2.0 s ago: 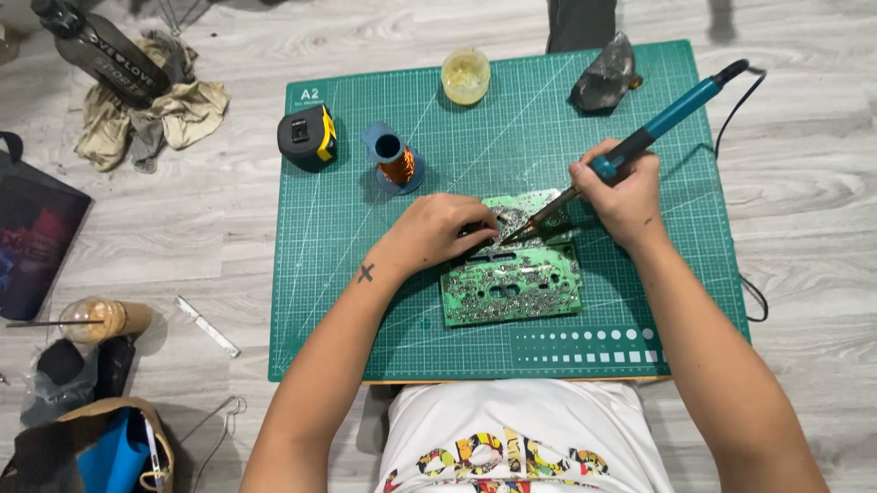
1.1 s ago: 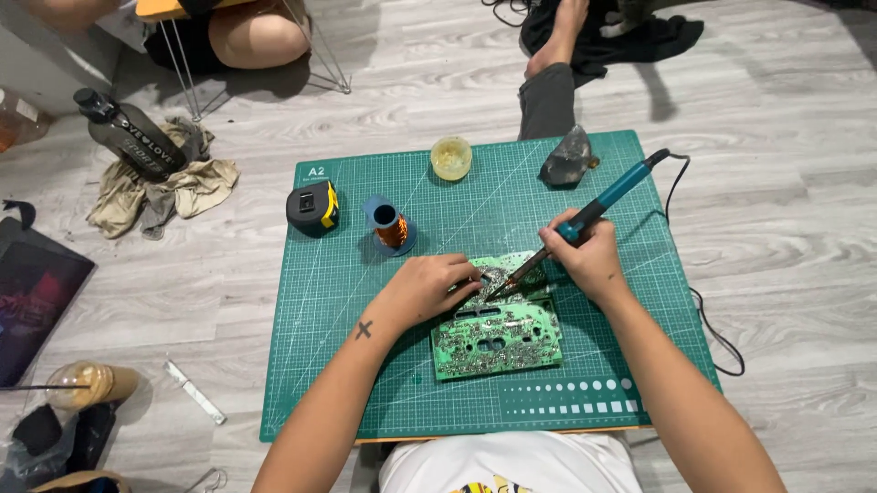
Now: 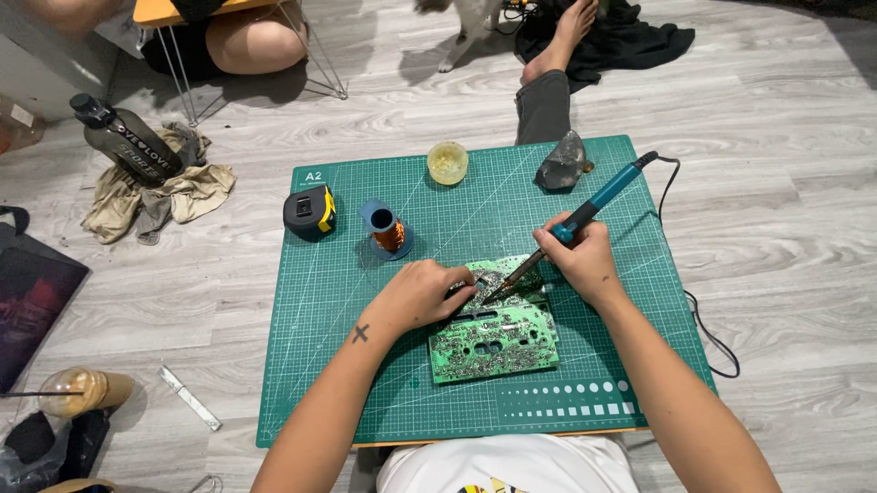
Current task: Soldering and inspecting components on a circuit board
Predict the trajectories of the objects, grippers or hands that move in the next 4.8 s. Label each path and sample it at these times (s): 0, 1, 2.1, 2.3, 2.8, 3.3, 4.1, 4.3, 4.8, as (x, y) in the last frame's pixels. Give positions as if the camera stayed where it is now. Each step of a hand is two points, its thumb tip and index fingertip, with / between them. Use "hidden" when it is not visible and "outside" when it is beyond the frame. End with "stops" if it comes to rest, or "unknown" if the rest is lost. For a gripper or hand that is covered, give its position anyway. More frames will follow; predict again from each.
teal and black soldering iron: (569, 229) (564, 227) (562, 231) (567, 229) (581, 211) (540, 216) stops
left hand: (467, 288)/(467, 285) (465, 293)/(464, 289) (461, 288)/(466, 282) (462, 288)/(468, 282) (451, 270)/(458, 264) (452, 246)/(460, 238) (466, 253)/(474, 244) (469, 257)/(478, 249) (472, 263)/(474, 254)
right hand: (539, 235)/(544, 236) (539, 231)/(545, 234) (536, 237)/(544, 237) (543, 227)/(549, 232) (574, 198)/(570, 202) (557, 216)/(539, 217) (510, 257)/(502, 249) (493, 265)/(492, 255) (495, 258)/(495, 259)

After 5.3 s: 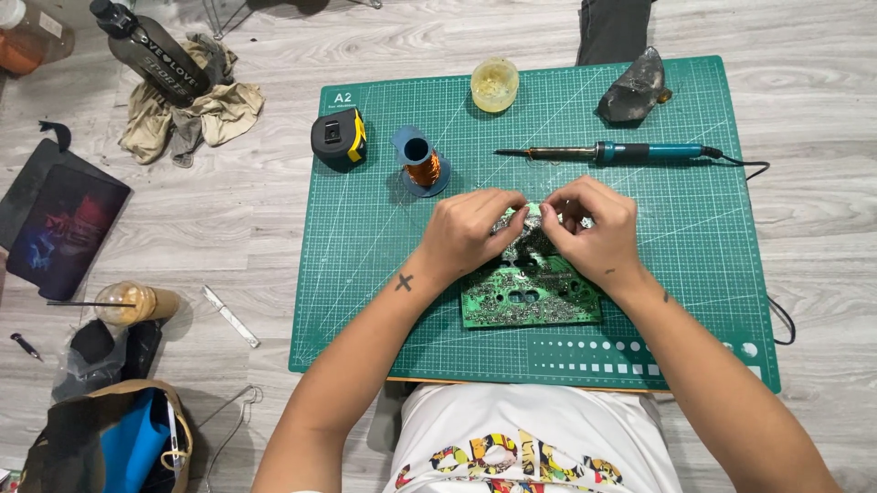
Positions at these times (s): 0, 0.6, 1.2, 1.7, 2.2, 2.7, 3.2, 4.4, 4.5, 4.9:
left hand: (525, 207)/(524, 202) (521, 206)/(523, 202) (519, 212)/(521, 208) (528, 214)/(528, 207) (519, 207)/(521, 209) (521, 207)/(523, 195) (516, 198)/(525, 189) (493, 187)/(494, 176) stops
right hand: (547, 202)/(548, 206) (538, 204)/(540, 207) (539, 208)/(541, 210) (546, 197)/(547, 202) (553, 195)/(558, 204) (547, 193)/(550, 200) (534, 201)/(538, 203) (538, 253)/(577, 258) (517, 282)/(551, 286) (526, 257)/(564, 265)

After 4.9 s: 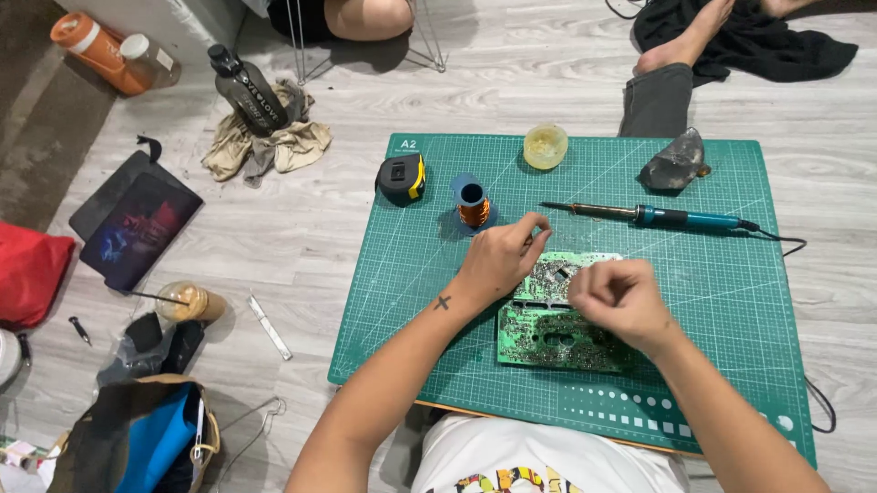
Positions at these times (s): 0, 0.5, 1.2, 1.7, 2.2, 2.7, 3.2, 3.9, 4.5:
teal and black soldering iron: (650, 215) (650, 215) (650, 215) (650, 215) (645, 213) (673, 198) (657, 212) (646, 225) (646, 225)
left hand: (541, 231)/(543, 228) (545, 238)/(549, 233) (563, 252)/(564, 243) (547, 243)/(549, 239) (545, 243)/(543, 242) (540, 247)/(538, 244) (540, 240)/(541, 238) (547, 254)/(546, 250) (578, 269)/(564, 267)
right hand: (569, 299)/(605, 311) (593, 273)/(614, 288) (578, 248)/(582, 251) (633, 224)/(640, 220) (653, 227)/(663, 203) (674, 206)/(682, 186) (650, 218)/(660, 201) (577, 260)/(572, 251) (578, 248)/(578, 248)

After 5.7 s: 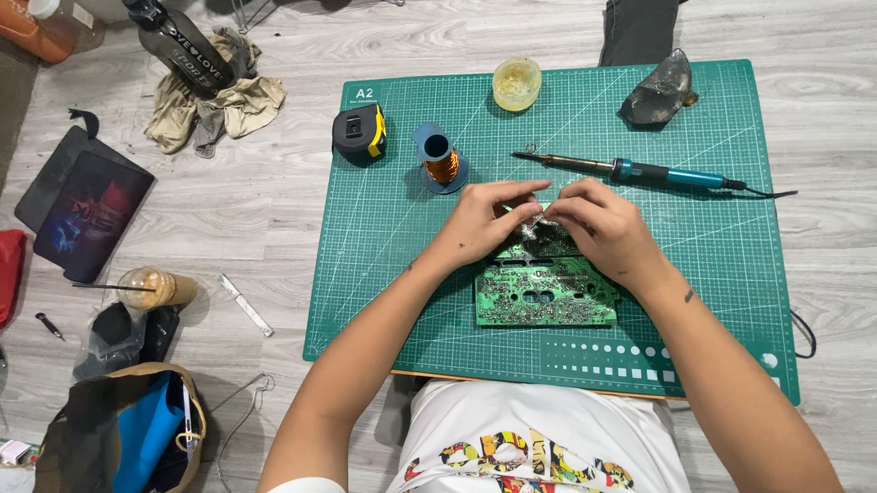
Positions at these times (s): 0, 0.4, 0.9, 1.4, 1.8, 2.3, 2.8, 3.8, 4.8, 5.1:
teal and black soldering iron: (629, 171) (629, 171) (629, 171) (627, 172) (632, 156) (690, 133) (691, 143) (652, 172) stops
thin strand of copper wire: (540, 212) (542, 209) (544, 205) (491, 199) stops
left hand: (536, 207)/(546, 183) (535, 205)/(547, 183) (530, 205)/(541, 184) (521, 216)/(536, 191) (517, 214)/(532, 192) (509, 208)/(525, 185) (512, 203)/(526, 182) (513, 198)/(521, 185) stops
right hand: (558, 212)/(551, 211) (558, 209)/(555, 210) (572, 199)/(569, 201) (651, 177)/(658, 148) (649, 170)/(653, 149) (706, 129)/(753, 113) (716, 129)/(737, 127) (628, 164)/(625, 167) (624, 160)/(618, 167) (628, 155)/(625, 170)

